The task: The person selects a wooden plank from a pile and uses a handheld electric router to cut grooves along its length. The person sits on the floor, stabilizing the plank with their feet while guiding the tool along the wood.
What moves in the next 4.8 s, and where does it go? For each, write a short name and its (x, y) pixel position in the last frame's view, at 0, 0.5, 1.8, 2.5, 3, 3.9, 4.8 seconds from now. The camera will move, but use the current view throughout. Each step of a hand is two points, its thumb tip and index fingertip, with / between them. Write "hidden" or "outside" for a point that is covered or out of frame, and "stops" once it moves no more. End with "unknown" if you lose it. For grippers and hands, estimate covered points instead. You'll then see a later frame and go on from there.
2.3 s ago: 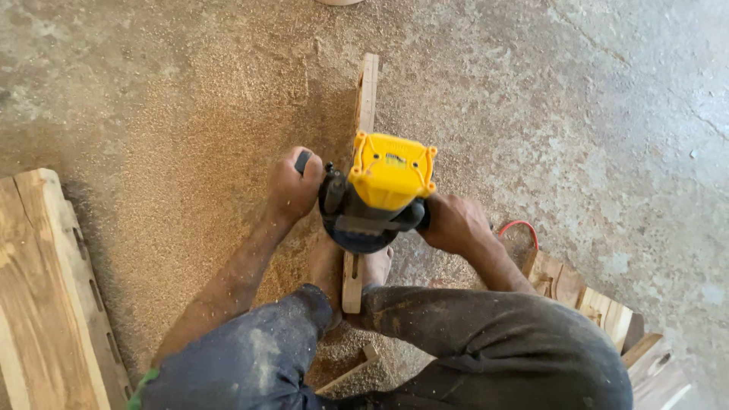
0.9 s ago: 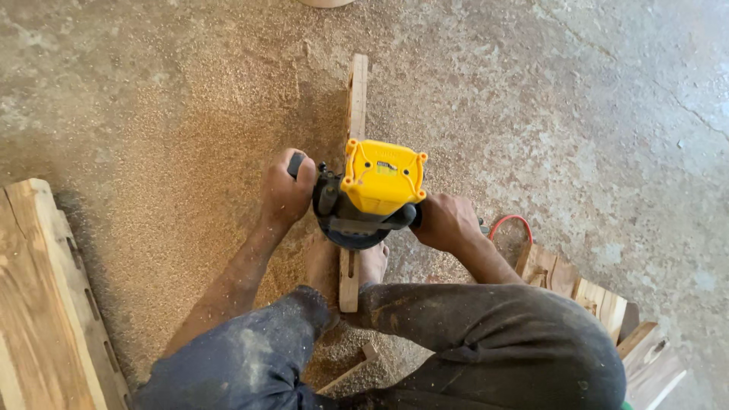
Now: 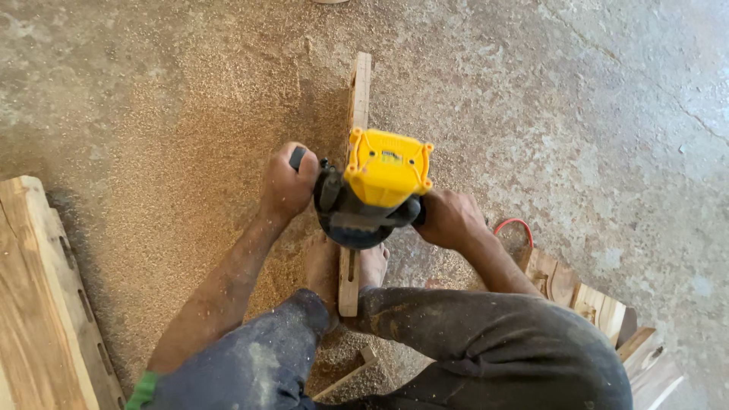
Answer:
yellow and black electric router: (376, 184) (375, 200) (377, 165) stops
left hand: (308, 155)/(308, 164) (310, 164)/(309, 165) (314, 137)/(311, 145) stops
right hand: (411, 212)/(422, 205) (412, 218)/(423, 212) (412, 202)/(420, 191) stops

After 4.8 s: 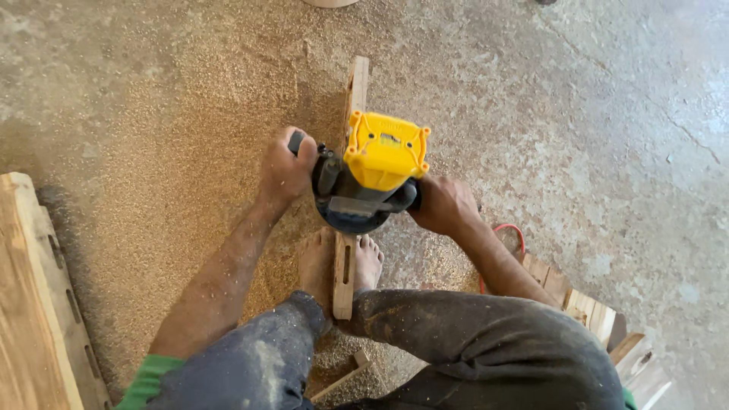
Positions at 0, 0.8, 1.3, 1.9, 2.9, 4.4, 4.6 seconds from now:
yellow and black electric router: (371, 170) (371, 179) (372, 179) (372, 181) (373, 163) (363, 242) (367, 213)
left hand: (309, 139)/(307, 145) (306, 147)/(305, 154) (308, 144)/(307, 151) (309, 145)/(307, 150) (312, 131)/(309, 139) (298, 208)/(299, 208) (303, 178)/(303, 179)
right hand: (407, 200)/(414, 191) (409, 202)/(416, 196) (409, 200)/(416, 194) (407, 201)/(416, 194) (406, 194)/(416, 186) (401, 251)/(409, 244) (405, 230)/(413, 218)

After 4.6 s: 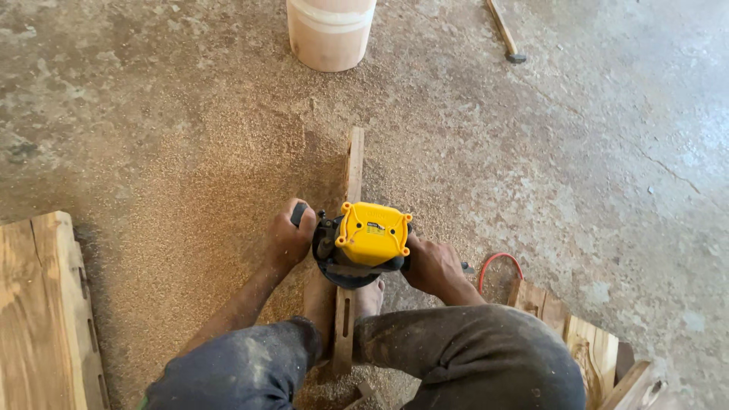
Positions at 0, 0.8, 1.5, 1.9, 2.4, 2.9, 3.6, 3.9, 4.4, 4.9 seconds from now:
yellow and black electric router: (366, 243) (368, 189) (368, 190) (368, 191) (369, 194) (369, 197) (368, 211) (367, 211) (367, 235) (368, 199)
left hand: (308, 211)/(309, 213) (311, 171)/(309, 181) (312, 169)/(310, 179) (313, 169)/(311, 179) (313, 170)/(312, 177) (312, 173)/(312, 180) (310, 184)/(311, 188) (312, 183)/(310, 186) (307, 204)/(307, 206) (311, 178)/(308, 189)
right hand: (402, 258)/(409, 246) (396, 221)/(407, 206) (397, 217)/(407, 207) (401, 217)/(408, 206) (403, 221)/(408, 212) (402, 222)/(413, 217) (404, 224)/(411, 218) (404, 227)/(408, 217) (403, 249)/(410, 237) (396, 233)/(404, 217)

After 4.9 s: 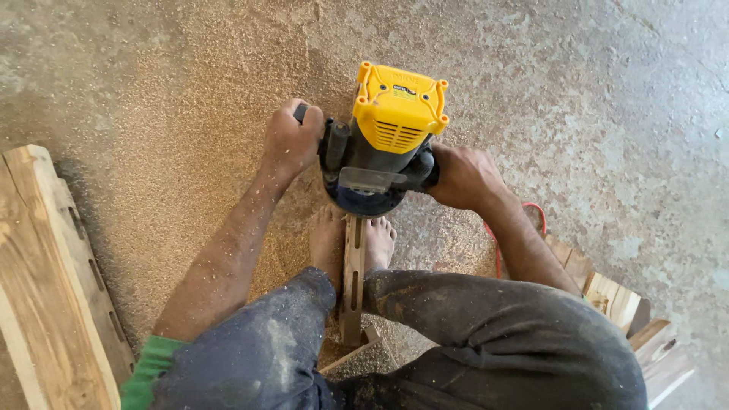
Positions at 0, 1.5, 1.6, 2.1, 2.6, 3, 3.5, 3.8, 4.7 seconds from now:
yellow and black electric router: (383, 138) (384, 142) (384, 141) (386, 139) (385, 137) (385, 154) (383, 164) (387, 138) (387, 135)
right hand: (414, 180)/(425, 161) (418, 184)/(427, 167) (418, 180)/(427, 163) (420, 180)/(431, 168) (417, 178)/(430, 163) (422, 183)/(433, 175) (423, 187)/(429, 180) (420, 174)/(430, 159) (420, 174)/(435, 166)

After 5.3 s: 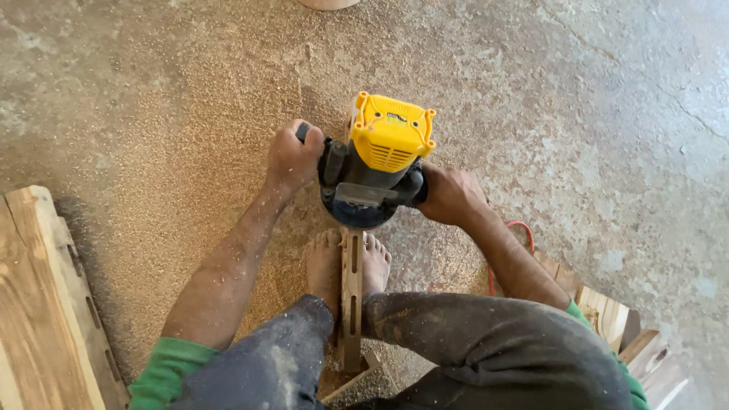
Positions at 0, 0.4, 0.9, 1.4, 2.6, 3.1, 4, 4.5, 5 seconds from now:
yellow and black electric router: (377, 158) (376, 174) (376, 176) (376, 172) (375, 163) (375, 168) (375, 155) (373, 148) (376, 143)
left hand: (315, 132)/(312, 143) (312, 144)/(311, 153) (312, 143)/(310, 150) (311, 143)/(310, 151) (312, 134)/(311, 143) (312, 137)/(311, 146) (314, 128)/(312, 137) (312, 122)/(311, 134) (313, 116)/(311, 129)
right hand: (411, 197)/(420, 185) (413, 200)/(422, 195) (412, 200)/(419, 194) (411, 196)/(420, 193) (412, 192)/(422, 186) (413, 194)/(420, 187) (410, 188)/(420, 181) (409, 183)/(419, 174) (410, 181)/(420, 168)

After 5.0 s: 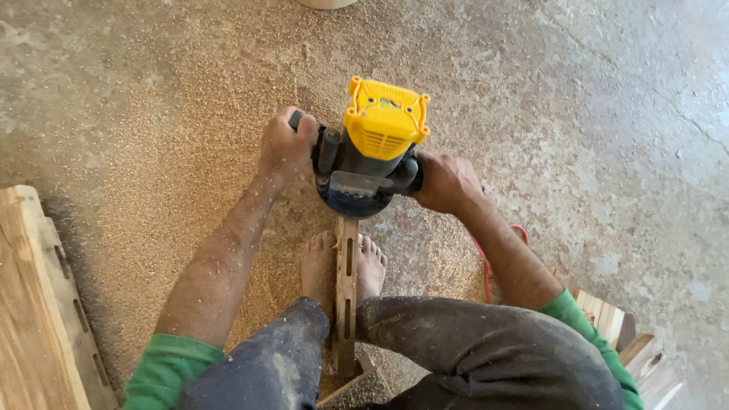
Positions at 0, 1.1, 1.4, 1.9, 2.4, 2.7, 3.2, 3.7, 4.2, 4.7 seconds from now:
yellow and black electric router: (371, 146) (371, 139) (369, 144) (371, 140) (371, 147) (372, 161) (373, 142) (374, 160) (370, 174) (371, 198)
left hand: (307, 117)/(305, 131) (307, 112)/(305, 124) (306, 120)/(305, 132) (309, 112)/(306, 125) (308, 119)/(305, 131) (307, 129)/(306, 137) (312, 114)/(308, 125) (309, 128)/(306, 135) (307, 139)/(305, 144) (304, 163)/(303, 163)
right hand: (406, 184)/(416, 171) (399, 179)/(416, 165) (399, 187)/(416, 174) (401, 181)/(414, 166) (405, 185)/(416, 171) (410, 190)/(420, 186) (402, 181)/(413, 166) (409, 190)/(420, 185) (406, 194)/(416, 182) (408, 215)/(418, 206)

